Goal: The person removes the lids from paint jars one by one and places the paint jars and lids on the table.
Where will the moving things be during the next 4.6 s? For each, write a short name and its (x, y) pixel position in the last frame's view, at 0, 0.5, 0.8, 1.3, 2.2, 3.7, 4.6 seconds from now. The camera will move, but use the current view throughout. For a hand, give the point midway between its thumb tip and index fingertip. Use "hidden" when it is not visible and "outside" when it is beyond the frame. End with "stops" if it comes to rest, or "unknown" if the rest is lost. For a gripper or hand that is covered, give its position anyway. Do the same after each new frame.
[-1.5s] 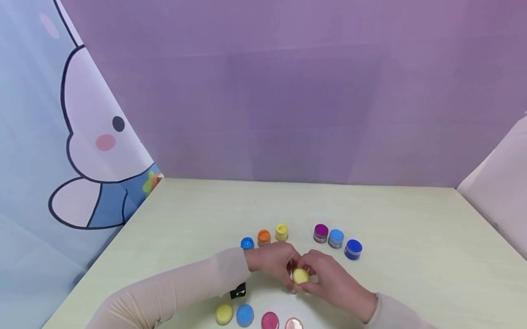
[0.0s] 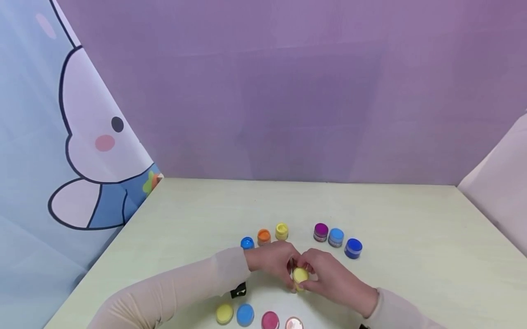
yellow jar lid: (301, 275) (301, 274) (304, 274) (313, 293) (316, 325) stops
right hand: (297, 278) (297, 277) (299, 278) (308, 297) outside (316, 301) (298, 280)

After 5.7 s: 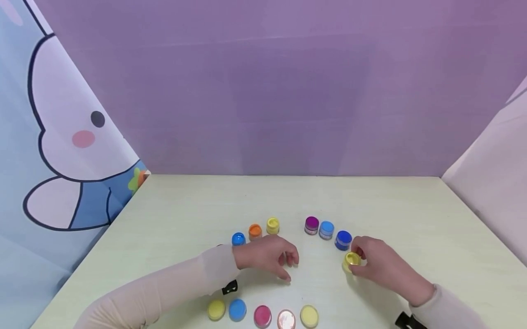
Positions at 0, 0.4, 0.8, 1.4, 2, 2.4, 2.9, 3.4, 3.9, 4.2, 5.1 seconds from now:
yellow paint jar: (352, 262) (366, 251) stops
dark blue paint jar: (343, 243) (343, 243) (343, 243) (342, 243) (341, 249) (329, 259) (299, 274) (295, 278) stops
dark blue jar lid: (344, 237) (344, 237) (344, 237) (344, 237) (343, 242) (331, 251) (300, 267) (297, 272) stops
right hand: (349, 264) (365, 253) (363, 250) (340, 239) (337, 245) (325, 254) (294, 271) (290, 279) stops

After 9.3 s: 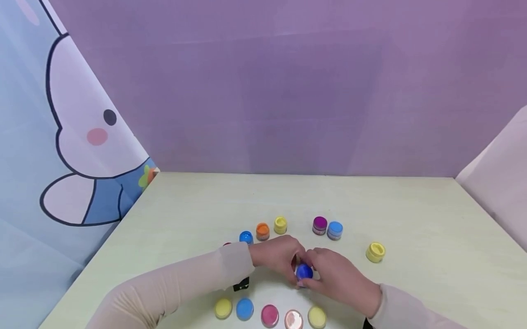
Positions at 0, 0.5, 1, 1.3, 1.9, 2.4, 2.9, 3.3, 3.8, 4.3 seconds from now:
dark blue jar lid: (305, 271) (305, 273) (305, 272) (305, 272) (304, 272) (305, 273) (330, 279) (345, 307) (343, 313) (342, 315)
right hand: (300, 277) (304, 278) (299, 276) (301, 279) (296, 276) (299, 277) (324, 285) (337, 314) (335, 323) (322, 301)

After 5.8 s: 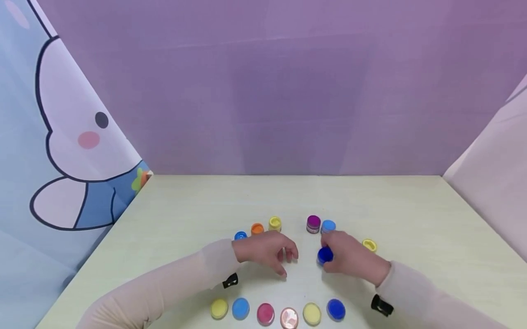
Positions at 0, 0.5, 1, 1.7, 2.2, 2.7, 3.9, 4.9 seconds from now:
dark blue paint jar: (324, 257) (345, 234) stops
light blue paint jar with lid: (328, 227) (328, 227) (328, 227) (326, 234) (305, 262) (298, 273) (296, 274) (299, 270)
left hand: (290, 269) (290, 270) (288, 272) (287, 269) (291, 269) (296, 275) stops
right hand: (322, 260) (343, 236) (338, 229) (324, 235) (302, 263) (295, 276) (299, 270) (295, 275)

